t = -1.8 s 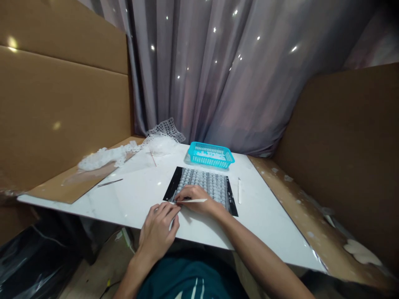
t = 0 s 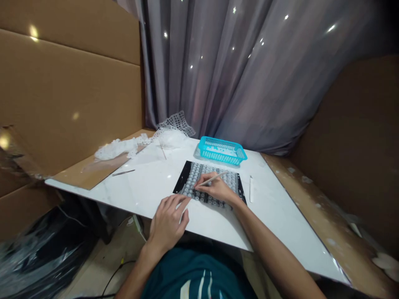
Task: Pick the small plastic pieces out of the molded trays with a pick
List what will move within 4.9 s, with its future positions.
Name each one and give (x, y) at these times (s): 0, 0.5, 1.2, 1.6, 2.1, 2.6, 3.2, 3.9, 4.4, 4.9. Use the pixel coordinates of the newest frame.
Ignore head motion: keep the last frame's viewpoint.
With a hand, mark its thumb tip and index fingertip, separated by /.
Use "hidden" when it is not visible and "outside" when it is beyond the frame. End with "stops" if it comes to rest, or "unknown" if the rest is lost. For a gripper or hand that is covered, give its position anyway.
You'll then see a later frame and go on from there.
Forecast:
left hand: (186, 209)/(193, 197) (186, 210)/(195, 197) (185, 210)/(197, 198) (186, 210)/(195, 199) (186, 210)/(195, 199) (186, 209)/(196, 199) (191, 210)/(198, 194) (193, 206)/(198, 195) (194, 205)/(197, 195) (194, 201)/(198, 195)

